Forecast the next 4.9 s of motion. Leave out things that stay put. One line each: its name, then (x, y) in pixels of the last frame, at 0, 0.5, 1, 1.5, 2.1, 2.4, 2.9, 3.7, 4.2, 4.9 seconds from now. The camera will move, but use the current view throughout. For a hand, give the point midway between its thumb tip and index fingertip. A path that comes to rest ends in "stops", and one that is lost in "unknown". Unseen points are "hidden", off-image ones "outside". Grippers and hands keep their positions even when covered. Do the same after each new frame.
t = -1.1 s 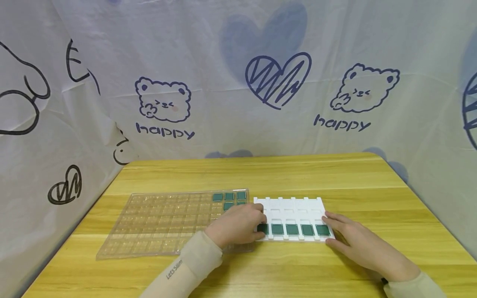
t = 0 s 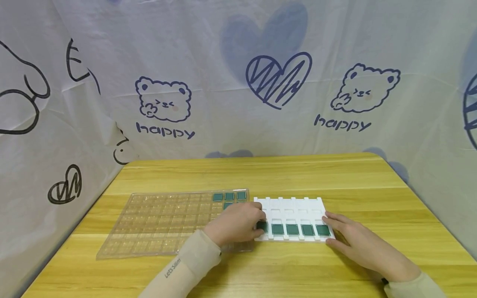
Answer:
green square chip: (262, 225) (255, 218) (235, 201) (220, 196) (216, 198) (215, 201) (216, 203) (217, 205) stops
left hand: (259, 225) (253, 218) (237, 204) (223, 197) (218, 200) (218, 203) (218, 205) (219, 204) (218, 201) (215, 197)

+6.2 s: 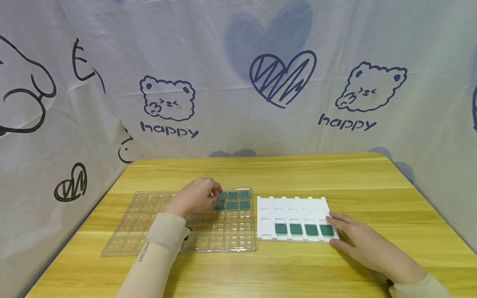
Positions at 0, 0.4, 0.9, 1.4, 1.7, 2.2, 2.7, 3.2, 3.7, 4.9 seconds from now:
left hand: (220, 194) (223, 193) (227, 194) (233, 195) (235, 192) (239, 188) (245, 190) (255, 196) (269, 208) (279, 228)

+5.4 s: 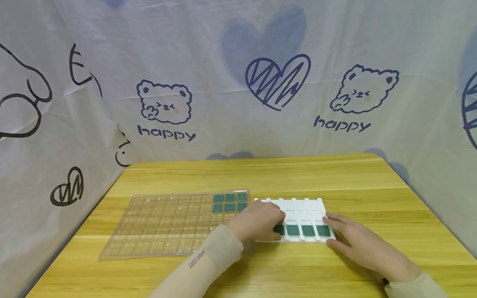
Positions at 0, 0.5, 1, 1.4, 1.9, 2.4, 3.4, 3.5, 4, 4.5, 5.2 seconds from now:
green square chip: (278, 229) (278, 229) (278, 228) (278, 228) (276, 225) (271, 222) (259, 214) (257, 214) (249, 211) (243, 213) (242, 215)
left hand: (274, 229) (274, 229) (274, 228) (275, 227) (273, 224) (267, 220) (257, 213) (256, 212) (248, 212) (244, 214) (242, 217)

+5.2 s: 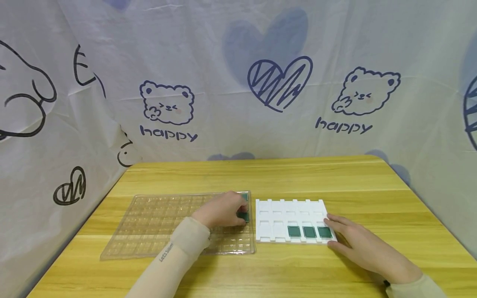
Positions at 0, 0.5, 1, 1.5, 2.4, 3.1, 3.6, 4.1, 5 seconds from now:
left hand: (243, 218) (245, 218) (245, 218) (249, 217) (262, 221) (271, 220) (277, 221) (284, 222) (291, 227)

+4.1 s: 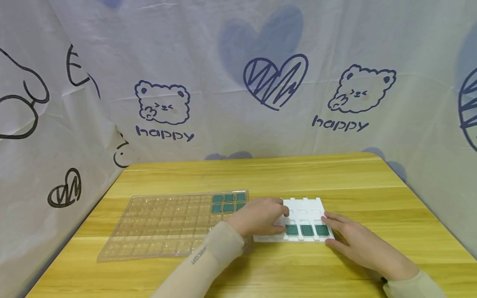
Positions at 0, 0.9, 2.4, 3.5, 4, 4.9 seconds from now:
green square chip: (291, 230) (291, 230) (292, 230) (293, 230) (292, 229) (283, 224)

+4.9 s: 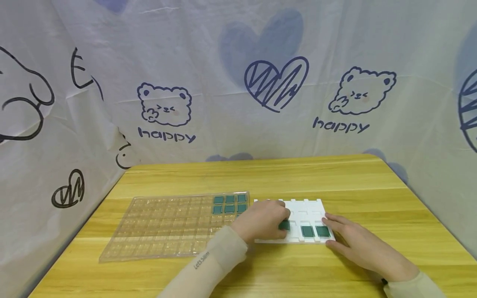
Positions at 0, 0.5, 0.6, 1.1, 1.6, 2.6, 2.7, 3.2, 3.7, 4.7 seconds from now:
green square chip: (284, 225) (274, 221) (272, 220) (258, 216) (245, 215) (227, 217) stops
left hand: (279, 224) (269, 221) (267, 220) (256, 216) (243, 216) (228, 218) (227, 218) (229, 218) stops

